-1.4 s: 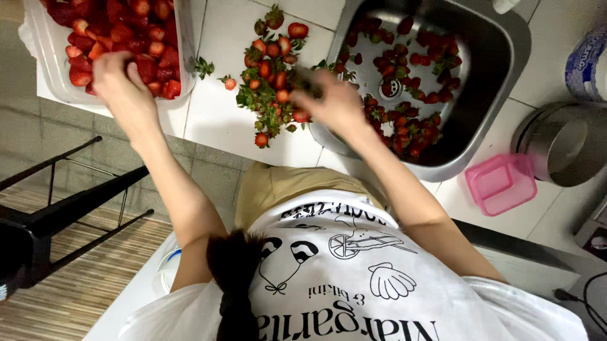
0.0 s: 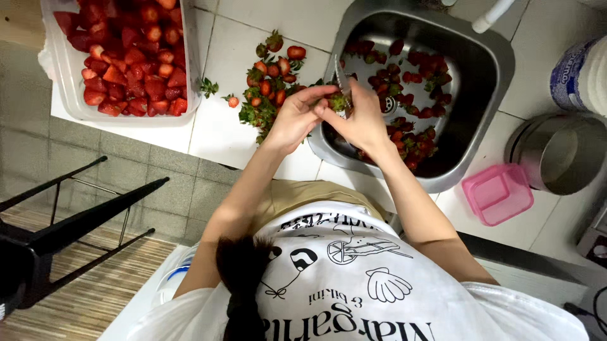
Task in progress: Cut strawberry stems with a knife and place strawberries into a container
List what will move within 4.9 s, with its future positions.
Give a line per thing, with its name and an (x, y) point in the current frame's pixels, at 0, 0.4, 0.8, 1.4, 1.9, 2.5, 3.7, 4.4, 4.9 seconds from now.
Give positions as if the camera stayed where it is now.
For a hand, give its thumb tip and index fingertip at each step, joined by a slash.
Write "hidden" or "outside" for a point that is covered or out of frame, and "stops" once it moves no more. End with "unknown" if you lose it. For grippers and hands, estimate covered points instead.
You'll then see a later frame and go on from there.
orange-handled knife: (345, 92) (324, 98) (282, 109) (380, 65) (368, 100) (336, 94) (278, 101) (358, 88) (360, 85)
red strawberry: hidden hidden hidden hidden (358, 69) (321, 99) hidden hidden hidden
red strawberry: hidden hidden hidden hidden hidden hidden hidden (362, 48) (329, 91)
left hand: (328, 106)/(332, 91) (320, 102)/(322, 89) (202, 49)/(196, 38) (167, 36)/(173, 23) (299, 92)/(304, 79) (315, 100)/(320, 85) unknown
right hand: (318, 108)/(341, 97) (316, 106)/(328, 119) (290, 101)/(294, 134) (362, 73)/(368, 75) (360, 57)/(371, 71) (309, 116)/(333, 108) (286, 91)/(292, 124) (356, 52)/(365, 59) (327, 116)/(351, 90)

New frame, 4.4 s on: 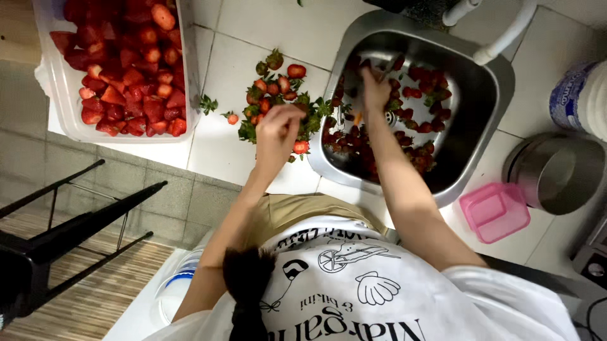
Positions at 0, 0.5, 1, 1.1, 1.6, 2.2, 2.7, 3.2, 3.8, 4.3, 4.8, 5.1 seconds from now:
orange-handled knife: (360, 106) (364, 114) (333, 122) (333, 125) (324, 157) (371, 100) (340, 103) (337, 112) (327, 122) (303, 131) (309, 160) (342, 112)
red strawberry: (365, 66) (333, 118) (332, 132) (333, 131) (292, 106) hidden hidden hidden hidden hidden hidden hidden
red strawberry: hidden hidden hidden hidden hidden hidden hidden hidden (309, 130) (295, 133) hidden hidden
left hand: (298, 118)/(305, 115) (326, 116)/(334, 106) (324, 122)/(333, 112) (322, 122)/(331, 112) (286, 115)/(288, 93) (125, 40)/(103, 24) (323, 139)/(327, 137) (322, 131)/(327, 126) (306, 138)/(309, 116) (301, 137)/(301, 122) (136, 106)/(127, 94) (173, 107)/(166, 98)
right hand: (359, 71)/(368, 76) (330, 144)/(354, 117) (319, 136)/(341, 139) (319, 133)/(340, 141) (323, 117)/(322, 152) (354, 107)/(353, 106) (328, 111)/(332, 107) (339, 110)/(347, 107) (303, 143)/(321, 127) (293, 139)/(311, 152) (300, 114)/(288, 143) (333, 123)/(334, 118)

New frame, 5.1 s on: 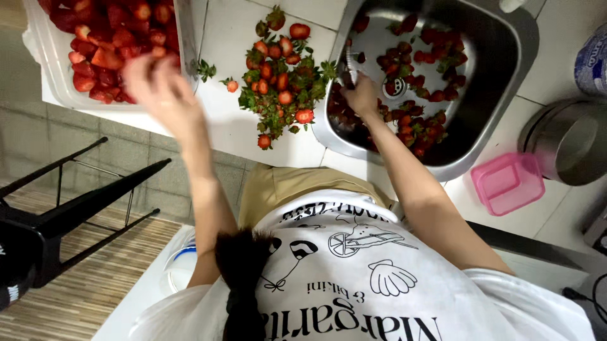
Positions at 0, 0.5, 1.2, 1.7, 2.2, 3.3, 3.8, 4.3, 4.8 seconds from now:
orange-handled knife: (352, 76) (363, 110) (335, 93) (286, 105) (303, 99) (360, 73) (325, 89) (282, 100) (380, 55)
red strawberry: hidden (340, 80) (326, 99) (247, 70) hidden hidden hidden hidden hidden
red strawberry: hidden hidden hidden hidden hidden (326, 84) (324, 98) (217, 61) hidden
left hand: (170, 62)/(162, 52) (323, 78)/(331, 73) (319, 99)/(325, 88) (252, 69)/(246, 56) (128, 60)/(117, 43) (318, 77)/(328, 72) (316, 91)/(322, 87) (221, 68)/(219, 56) (164, 65)/(163, 51)
right hand: (341, 88)/(343, 82) (337, 77)/(346, 67) (311, 111)/(335, 105) (284, 111)/(294, 123) (297, 104)/(290, 73) (320, 96)/(344, 72) (308, 108)/(328, 105) (272, 112)/(291, 105) (364, 54)/(368, 52)

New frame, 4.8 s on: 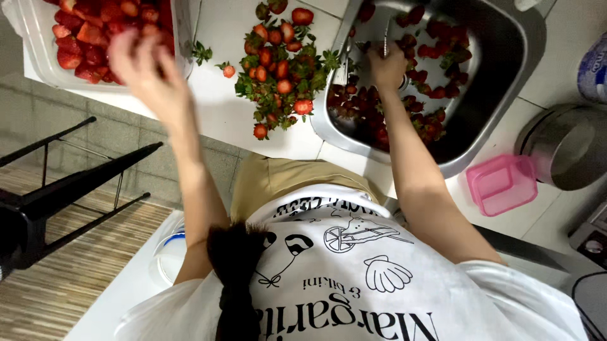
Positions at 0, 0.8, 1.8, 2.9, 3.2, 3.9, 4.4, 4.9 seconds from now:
orange-handled knife: (386, 49) (356, 76) (312, 80) (361, 54) (365, 67) (320, 88) (289, 93) (277, 120)
red strawberry: hidden (324, 80) (296, 83) hidden hidden hidden hidden hidden
large red strawberry: (366, 11) (366, 11) (366, 11) (376, 16) (378, 17) (306, 101) (275, 87) hidden
left hand: (161, 48)/(159, 33) (322, 81)/(326, 72) (293, 84)/(298, 72) (196, 63)/(207, 46) (289, 72)/(297, 63) (302, 93)/(310, 78) (278, 85)/(278, 68) (54, 13)/(34, 2)
right hand: (370, 47)/(374, 45) (317, 91)/(341, 70) (296, 100)/(320, 100) (365, 6)/(382, 21) (373, 21)/(383, 16) (294, 109)/(319, 99) (284, 99)/(308, 113) (267, 117)/(292, 134)

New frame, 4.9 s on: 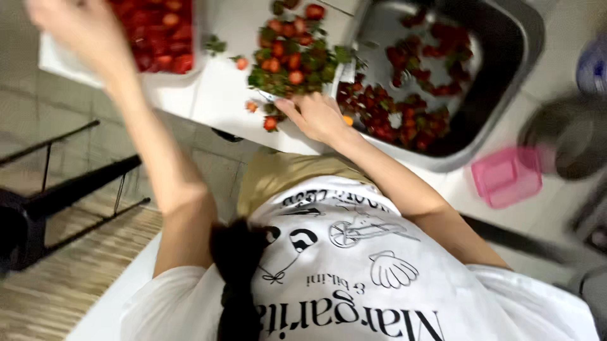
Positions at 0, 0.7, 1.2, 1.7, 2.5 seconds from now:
orange-handled knife: (289, 104) (396, 44) (377, 103) (404, 52) (368, 71)
dark overripe strawberry: hidden hidden (355, 66) (263, 57) (251, 54)
left hand: outside (330, 77)/(336, 64) (353, 74)/(358, 55) (275, 65)/(278, 51) (325, 70)/(331, 65)
right hand: (280, 101)/(303, 119) (386, 52)/(397, 42) (363, 67)/(362, 66) (392, 56)/(405, 58) (327, 95)/(359, 61)

